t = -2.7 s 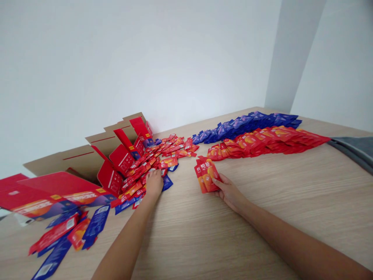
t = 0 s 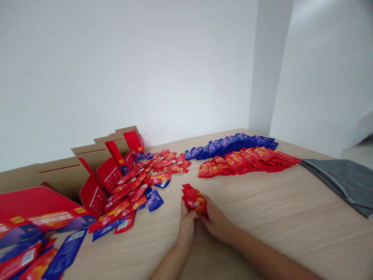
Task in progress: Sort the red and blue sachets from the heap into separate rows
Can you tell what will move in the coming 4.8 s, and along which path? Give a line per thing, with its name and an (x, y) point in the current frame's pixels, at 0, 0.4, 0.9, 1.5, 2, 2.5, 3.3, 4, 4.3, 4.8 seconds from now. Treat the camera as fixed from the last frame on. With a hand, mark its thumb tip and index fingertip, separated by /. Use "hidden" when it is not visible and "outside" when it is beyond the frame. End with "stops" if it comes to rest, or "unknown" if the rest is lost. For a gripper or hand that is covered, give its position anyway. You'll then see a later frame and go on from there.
bunch of red sachets: (195, 201) (211, 184) (220, 173) (229, 162) hidden hidden hidden hidden hidden hidden
left hand: (197, 214)/(193, 195) (203, 187)/(204, 182) (217, 161)/(217, 157) (222, 162)/(218, 157) (221, 163)/(219, 158) (221, 165)/(218, 159) (203, 177)/(199, 171) (199, 180)/(198, 171) (195, 181)/(197, 172) (183, 173)/(187, 165)
right hand: (201, 215)/(195, 194) (209, 185)/(211, 178) unknown

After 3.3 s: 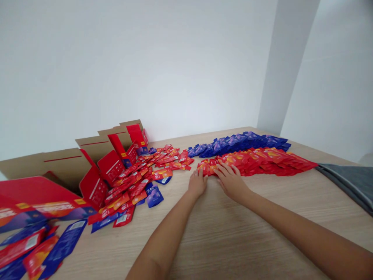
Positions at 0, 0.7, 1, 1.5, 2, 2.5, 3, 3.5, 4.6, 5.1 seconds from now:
small stack of red sachets: hidden hidden hidden hidden (178, 160) (165, 182) (191, 201) (201, 192) (195, 198) (186, 204)
left hand: (206, 176)/(202, 169) (201, 178)/(201, 169) (198, 179)/(200, 170) (186, 170)/(189, 162) (185, 166)/(184, 162) (161, 190)/(168, 182) (185, 196)/(179, 192) (185, 189)/(179, 178) (196, 205)/(187, 187) (188, 196)/(186, 194)
right hand: (220, 178)/(215, 170) (224, 177)/(215, 168) (217, 185)/(208, 175) (197, 177)/(193, 171) (197, 178)/(194, 175) (200, 191)/(196, 184) (191, 202)/(187, 206) (203, 192)/(202, 196) (198, 199)/(195, 194) (190, 205)/(192, 206)

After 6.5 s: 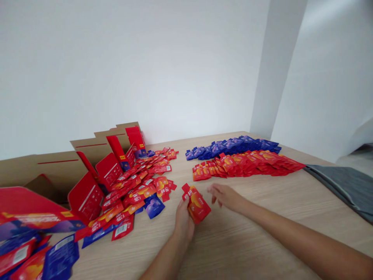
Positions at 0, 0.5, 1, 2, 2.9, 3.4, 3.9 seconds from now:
small stack of red sachets: (197, 205) (240, 157) (243, 165) hidden hidden hidden hidden
red sachet: hidden hidden hidden (189, 218) (199, 203) (259, 151) (254, 158)
left hand: (190, 195)/(192, 194) (202, 198)/(205, 200) (172, 198)/(172, 194) (183, 215)/(186, 207) (211, 213)/(203, 228) (200, 205)/(199, 222) (169, 189)/(171, 179)
right hand: (210, 188)/(210, 193) (239, 158)/(239, 161) unknown

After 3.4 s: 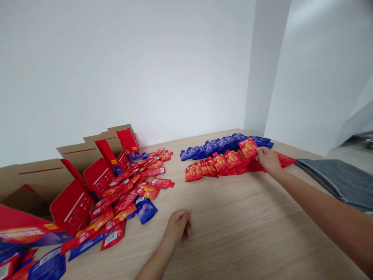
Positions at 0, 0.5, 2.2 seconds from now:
red sachet: (249, 149) (244, 156) hidden
red sachet: (148, 191) hidden (157, 204)
left hand: (192, 207)/(191, 224) (162, 192)/(164, 182) (168, 204)/(165, 199)
right hand: (256, 149)/(256, 156) (242, 163)/(242, 167) unknown

